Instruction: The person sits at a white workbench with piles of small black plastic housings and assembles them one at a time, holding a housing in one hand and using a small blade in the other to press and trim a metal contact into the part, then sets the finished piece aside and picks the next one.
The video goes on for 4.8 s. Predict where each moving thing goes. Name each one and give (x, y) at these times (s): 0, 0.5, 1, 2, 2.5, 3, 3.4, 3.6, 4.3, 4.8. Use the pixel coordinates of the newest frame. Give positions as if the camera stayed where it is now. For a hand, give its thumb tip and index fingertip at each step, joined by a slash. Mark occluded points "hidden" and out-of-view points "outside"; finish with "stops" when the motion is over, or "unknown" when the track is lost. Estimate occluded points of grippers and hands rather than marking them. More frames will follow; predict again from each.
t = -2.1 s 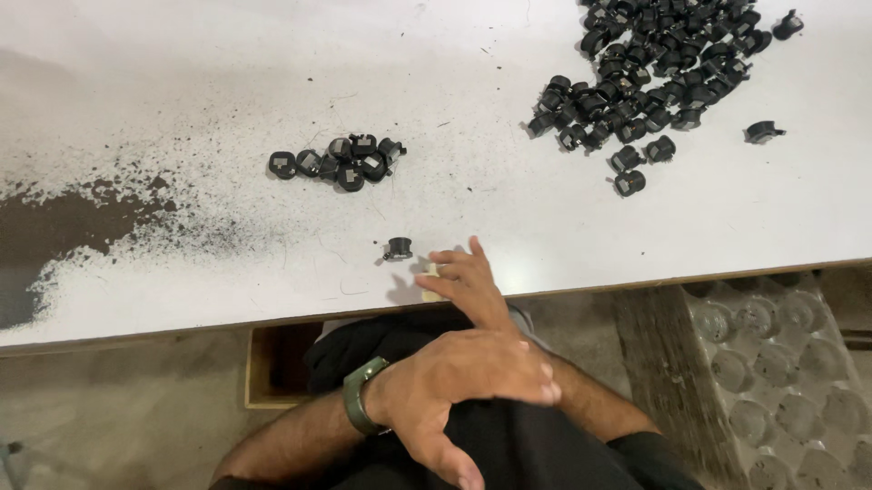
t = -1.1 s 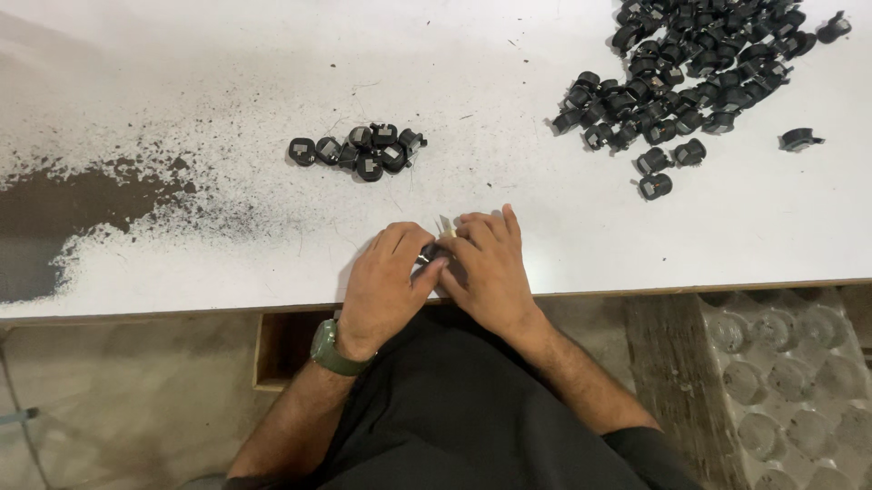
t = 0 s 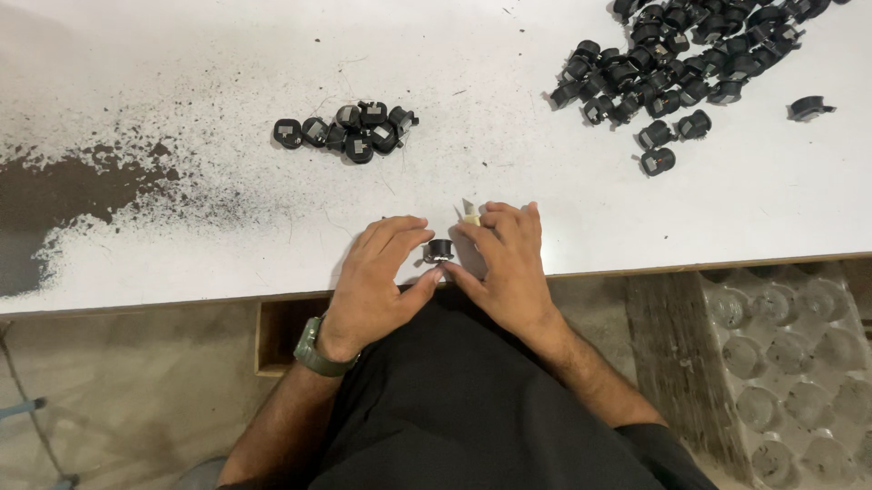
small blade with cream handle: (471, 215) (473, 237) (491, 255) (479, 287) (482, 285) (481, 287) (479, 295) (478, 294) (478, 284) (484, 217)
black plastic housing: (439, 250) (452, 247) (453, 251) (455, 252) (456, 250) (457, 251) (452, 252) (453, 253) (451, 250) (461, 246)
left hand: (435, 275)/(427, 235) (451, 270)/(450, 256) (447, 275)/(438, 257) (444, 269)/(442, 261) (438, 274)/(438, 262) (444, 270)/(447, 263) (440, 269)/(439, 261) (440, 271)/(441, 258) (435, 272)/(435, 263) (429, 264)/(416, 227)
right hand: (450, 269)/(459, 230) (458, 270)/(472, 245) (480, 273)/(486, 265) (467, 282)/(469, 272) (469, 279)/(471, 273) (467, 281)/(471, 274) (467, 284)/(469, 281) (465, 285)/(467, 282) (462, 275)/(461, 268) (465, 269)/(473, 229)

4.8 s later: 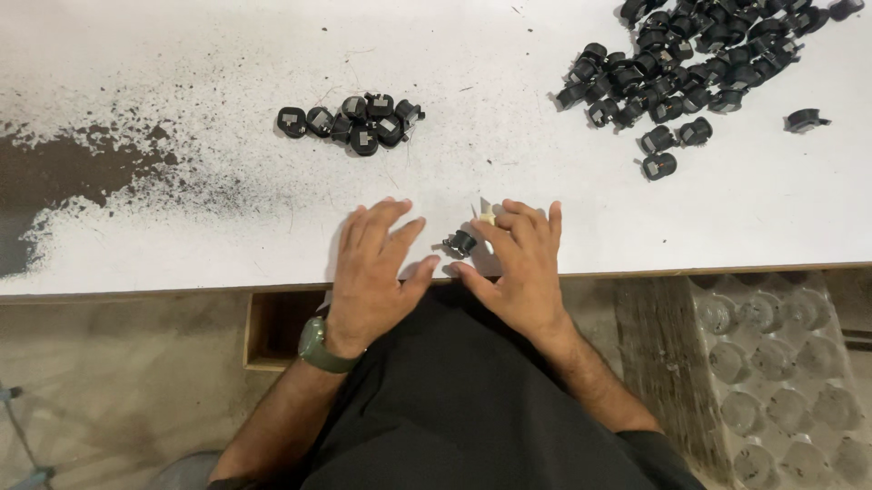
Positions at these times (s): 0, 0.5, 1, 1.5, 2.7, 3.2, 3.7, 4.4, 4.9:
small blade with cream handle: (486, 215) (476, 229) (477, 234) (476, 236) (488, 288) (488, 287) (574, 213) (517, 230) (516, 221)
black plastic housing: (462, 244) (464, 253) (462, 256) (460, 260) (467, 257) (467, 255) (644, 146) stops
black plastic housing: (364, 140) (364, 140) (364, 140) (364, 140) (364, 140) (364, 140) (364, 140) (391, 194) (423, 223)
left hand: (430, 260)/(418, 223) (447, 259)/(446, 249) (441, 271)/(444, 262) (436, 262)/(434, 251) (450, 269)/(442, 268) (450, 268)/(443, 268) (308, 220)/(293, 209) (391, 217)/(379, 170) (435, 235)/(426, 213)
right hand: (465, 267)/(475, 227) (461, 270)/(466, 243) (459, 272)/(468, 247) (454, 275)/(467, 252) (476, 276)/(478, 271) (476, 280)/(474, 273) (571, 220)/(577, 209) (514, 238)/(518, 222) (524, 237)/(518, 226)

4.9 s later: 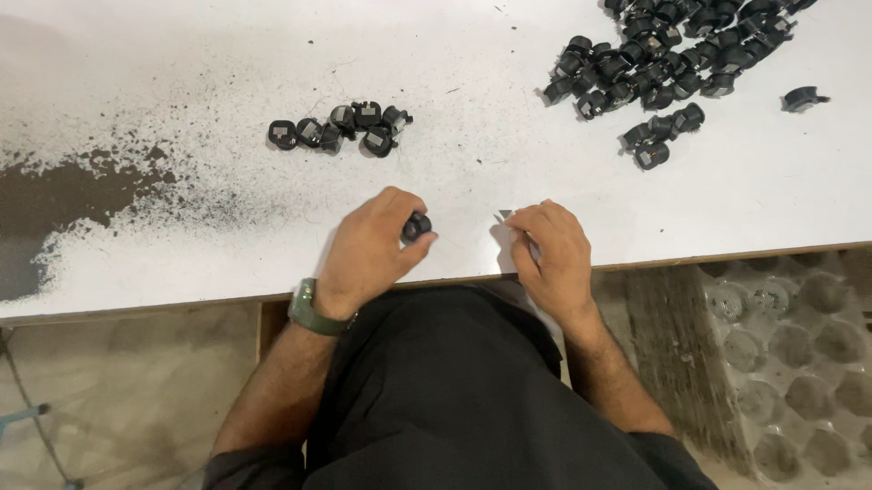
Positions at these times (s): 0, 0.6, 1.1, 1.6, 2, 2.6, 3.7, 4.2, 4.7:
small blade with cream handle: (511, 219) (451, 221) (469, 227) (473, 273) (474, 279) (474, 282) (478, 289) (475, 285) (483, 213)
black plastic housing: (416, 226) (434, 238) (449, 248) (450, 248) (449, 248) (449, 246) (448, 249) (448, 247) (451, 238)
left hand: (431, 237)/(420, 216) (436, 243)/(436, 227) (434, 267)/(426, 259) (438, 267)/(432, 255) (435, 267)/(430, 255) (440, 265)/(441, 259) (432, 265)/(433, 257) (431, 266)/(435, 255) (395, 241)/(392, 225)
right hand: (519, 234)/(513, 223) (435, 272)/(444, 231) (449, 266)/(463, 241) (465, 276)/(471, 262) (463, 274)/(464, 267) (463, 275)/(463, 268) (463, 275)/(460, 272) (461, 271)/(456, 267) (459, 262)/(472, 229)

